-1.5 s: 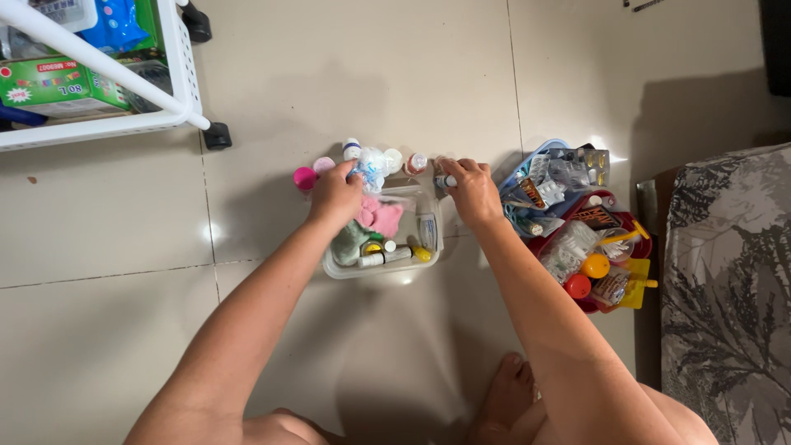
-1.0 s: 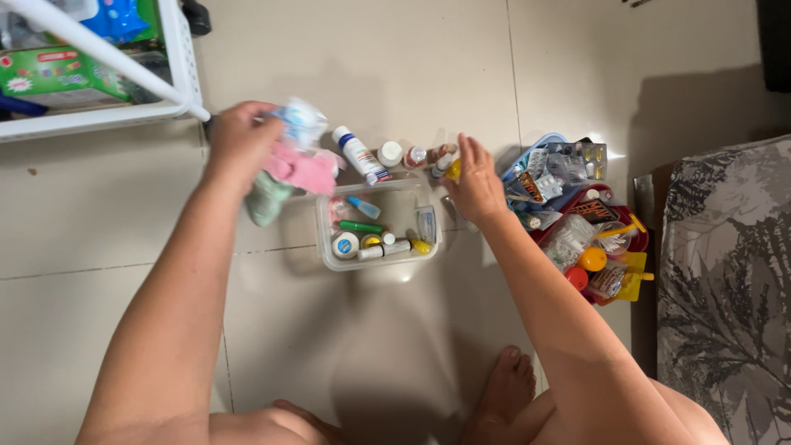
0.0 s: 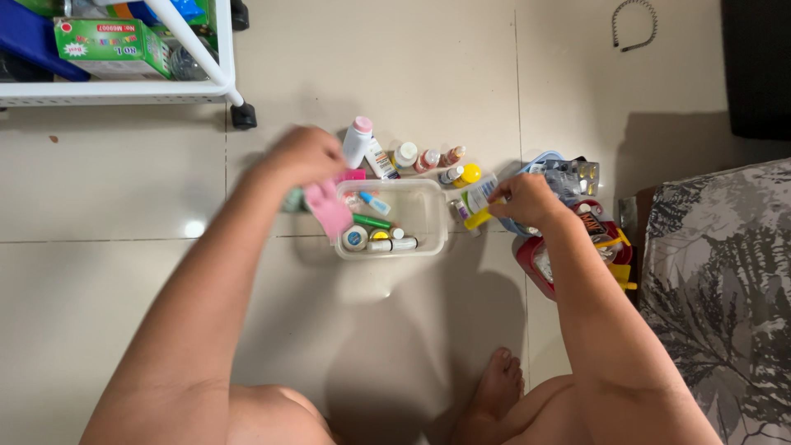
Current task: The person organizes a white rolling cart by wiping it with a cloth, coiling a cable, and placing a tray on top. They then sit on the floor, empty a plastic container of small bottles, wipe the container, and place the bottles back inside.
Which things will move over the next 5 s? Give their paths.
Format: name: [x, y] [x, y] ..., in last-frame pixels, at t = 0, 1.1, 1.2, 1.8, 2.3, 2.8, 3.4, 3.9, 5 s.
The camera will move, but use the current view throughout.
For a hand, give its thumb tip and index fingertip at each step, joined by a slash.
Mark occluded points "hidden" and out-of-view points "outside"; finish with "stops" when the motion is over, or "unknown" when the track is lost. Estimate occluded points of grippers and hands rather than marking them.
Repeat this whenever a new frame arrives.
clear plastic container: [389, 219] [389, 219] [389, 219] [389, 219] [389, 219] [389, 219] [389, 219] [384, 229] [325, 216]
pink and green cloth: [321, 204] [310, 237] [309, 238] [312, 232] [356, 219] [310, 202] [320, 227] [319, 184] [181, 131]
yellow stick tube: [478, 219] [453, 195] stops
green stick tube: [371, 221] [383, 229] [384, 227] [384, 233] [378, 174] [369, 176] [358, 177] [358, 177] hidden
small yellow-lidded jar: [379, 236] hidden hidden hidden [426, 185] [478, 202] [457, 217] [448, 233] [448, 233]
small dropper bottle with blue cap: [374, 203] [374, 203] [374, 203] [374, 203] [374, 203] [374, 203] [394, 228] [404, 177] hidden
left hand: [335, 166]/[333, 170] [361, 241]/[363, 231] [363, 241]/[365, 231] [367, 236]/[385, 216] [388, 185]/[381, 179] [371, 191]/[369, 182] [379, 232]/[375, 226] [347, 137]/[334, 134] [20, 41]/[67, 48]
right hand: [491, 212]/[491, 200] [376, 266]/[389, 242] [375, 266]/[389, 239] [377, 263]/[391, 234] [420, 198]/[438, 178] [469, 213]/[487, 195] [457, 233]/[466, 207] [408, 270]/[407, 259] [378, 193]/[372, 192]

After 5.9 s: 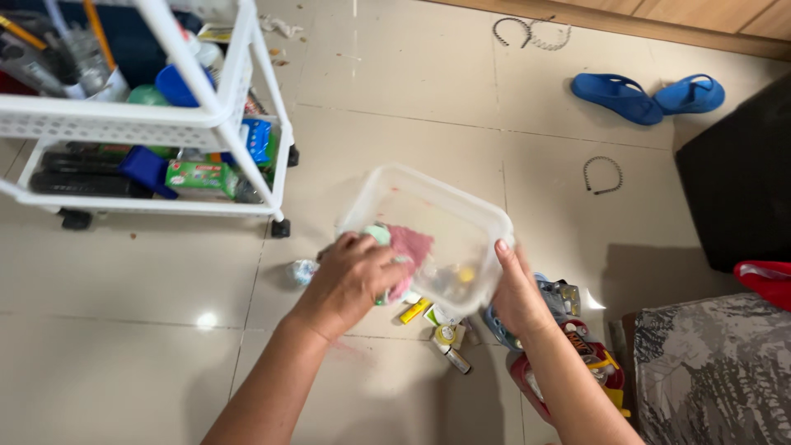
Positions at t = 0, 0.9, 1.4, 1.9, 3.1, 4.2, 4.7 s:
clear plastic container: [426, 239] [395, 246] [398, 247] [412, 250] [435, 223] [405, 226] [392, 210]
pink and green cloth: [400, 253] [417, 232] [378, 201] [463, 268] [398, 225] [415, 258] [419, 240]
left hand: [387, 277]/[400, 280] [422, 264]/[434, 230] [399, 232]/[405, 203] [458, 280]/[462, 267] [405, 249]/[413, 248] [418, 280]/[420, 251] [432, 293]/[425, 260]
right hand: [493, 247]/[499, 220] [451, 270]/[457, 227] [460, 272]/[465, 223] [485, 257]/[463, 237] [479, 246]/[488, 213] [434, 252]/[436, 241] [445, 256]/[446, 229]

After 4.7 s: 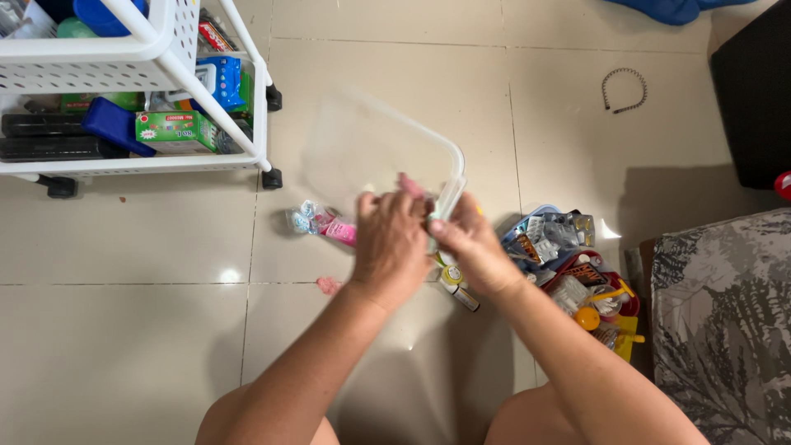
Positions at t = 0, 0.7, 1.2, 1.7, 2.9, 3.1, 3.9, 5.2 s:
clear plastic container: [383, 167] [415, 197] [389, 205] [421, 173] [420, 182] [459, 179] [395, 200] [420, 228]
pink and green cloth: [414, 198] [386, 209] [434, 220] [426, 217] [438, 257] [419, 253] [330, 159] [375, 181]
left hand: [430, 253]/[421, 218] [417, 250]/[423, 227] [455, 249]/[456, 226] [458, 250]/[445, 217] [459, 272]/[456, 255] [431, 280]/[432, 250] [339, 185]/[322, 147] [379, 197]/[381, 177]
right hand: [441, 213]/[443, 184] [496, 203]/[460, 187] [464, 200]/[447, 170] [492, 180]/[481, 170] [472, 205]/[462, 185] [495, 213]/[486, 179] [444, 210]/[459, 195] [473, 208]/[466, 228]

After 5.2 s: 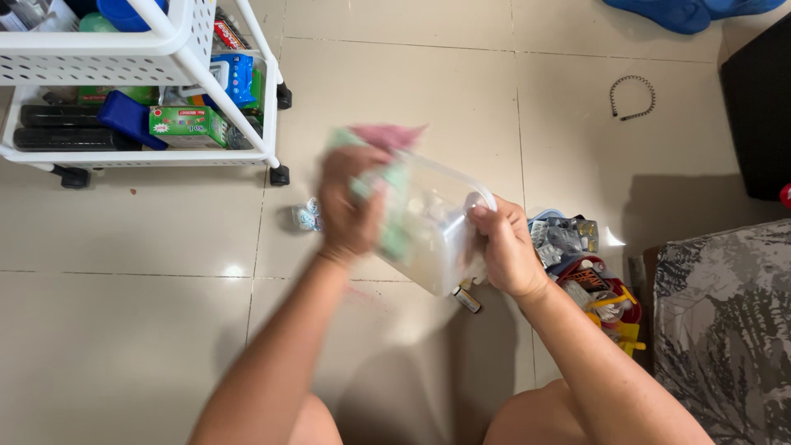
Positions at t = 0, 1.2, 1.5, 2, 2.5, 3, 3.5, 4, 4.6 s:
clear plastic container: [426, 222] [423, 180] [428, 215] [435, 224] [445, 220] [454, 215] [423, 185] [414, 198] [392, 208]
pink and green cloth: [383, 173] [446, 180] [378, 164] [439, 206] [437, 189] [444, 176] [366, 162] [303, 157] [338, 167]
left hand: [386, 189]/[389, 169] [458, 226]/[460, 178] [414, 172]/[405, 147] [449, 213]/[451, 199] [478, 252]/[477, 220] [461, 225]/[466, 217] [379, 207]/[359, 156] [303, 128]/[328, 134] [330, 153]/[318, 143]
right hand: [480, 203]/[472, 224] [521, 178]/[475, 169] [487, 179]/[450, 195] [483, 188]/[449, 214] [497, 194]/[455, 200] [489, 189]/[455, 192] [512, 190]/[464, 179] [522, 175]/[471, 177] [463, 210]/[456, 167]

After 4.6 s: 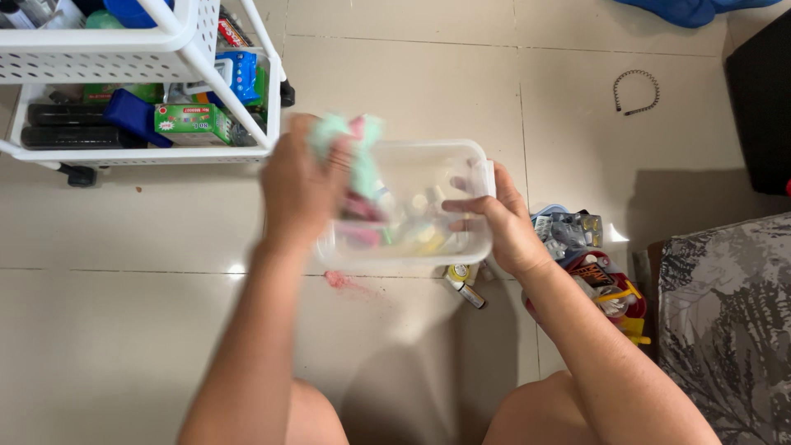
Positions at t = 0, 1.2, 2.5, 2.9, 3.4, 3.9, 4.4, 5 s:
clear plastic container: [405, 204] [232, 242] [247, 268] stops
pink and green cloth: [352, 163] [261, 259] [302, 238] [232, 253] [260, 250] [289, 290] [237, 277] [256, 205]
pink squeeze tube: [356, 228] [356, 228] [331, 254] [296, 230] [288, 249] [323, 225] [281, 272] [271, 246]
left hand: [345, 149]/[332, 139] [264, 273]/[257, 257] [306, 234]/[300, 223] [179, 210]/[239, 185] [231, 201]/[270, 225] [254, 241]/[292, 243] [250, 268]/[229, 262] [252, 218]/[258, 199]
right hand: [476, 206]/[469, 163] [386, 244]/[386, 227] [329, 248]/[305, 239] [325, 258]/[298, 258] [276, 280]/[297, 257] [278, 257]/[291, 226] [285, 285]/[281, 255] [372, 205]/[384, 170]

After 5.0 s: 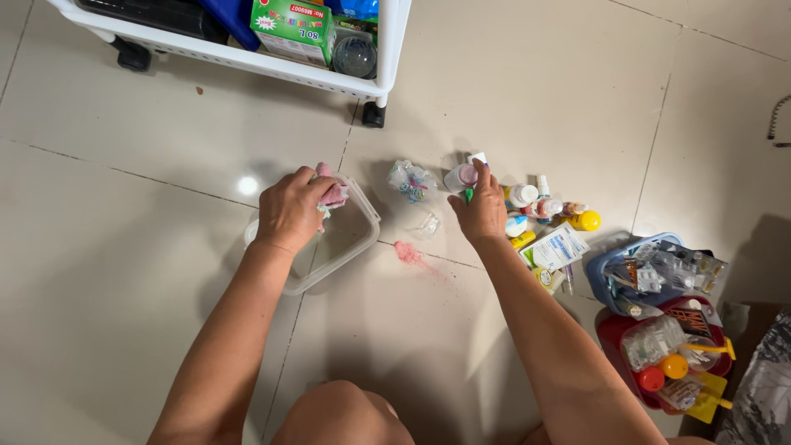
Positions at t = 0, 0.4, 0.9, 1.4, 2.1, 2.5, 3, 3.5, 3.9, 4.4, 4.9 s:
pink and green cloth: [328, 192] [286, 202] [471, 265] [464, 349] [440, 329] [382, 340] [309, 290] [346, 246] [310, 270] [439, 290] [455, 341]
pink squeeze tube: [325, 225] [317, 203] [317, 203] [317, 203] [317, 203] [317, 203] [317, 203] [317, 203] [317, 203] [317, 203] hidden
white bottle with pink cap: [461, 177] [466, 192] [479, 223] [505, 286] [502, 307] [419, 329] [311, 255] [349, 223] [351, 235] hidden hidden
white tube with blue band: [480, 167] [480, 167] [480, 167] [480, 167] [480, 167] [480, 167] [480, 167] [476, 175] [473, 191] [469, 231] [458, 349]
left hand: [321, 205]/[332, 186] [289, 189]/[277, 165] [466, 226]/[463, 226] [433, 290]/[470, 234] [434, 300]/[451, 278] [399, 317]/[395, 283] [321, 259]/[296, 232] [353, 242]/[338, 206] [302, 267]/[291, 246] [469, 261]/[460, 231] [455, 323]/[448, 280]
right hand: [452, 201]/[476, 163] [461, 197]/[482, 172] [450, 296]/[485, 248] [505, 296]/[515, 238] [501, 303]/[491, 238] [415, 307]/[401, 259] [454, 222]/[461, 199] [474, 199]/[477, 177] [478, 204]/[489, 186] [413, 304]/[416, 258] [459, 353]/[445, 290]

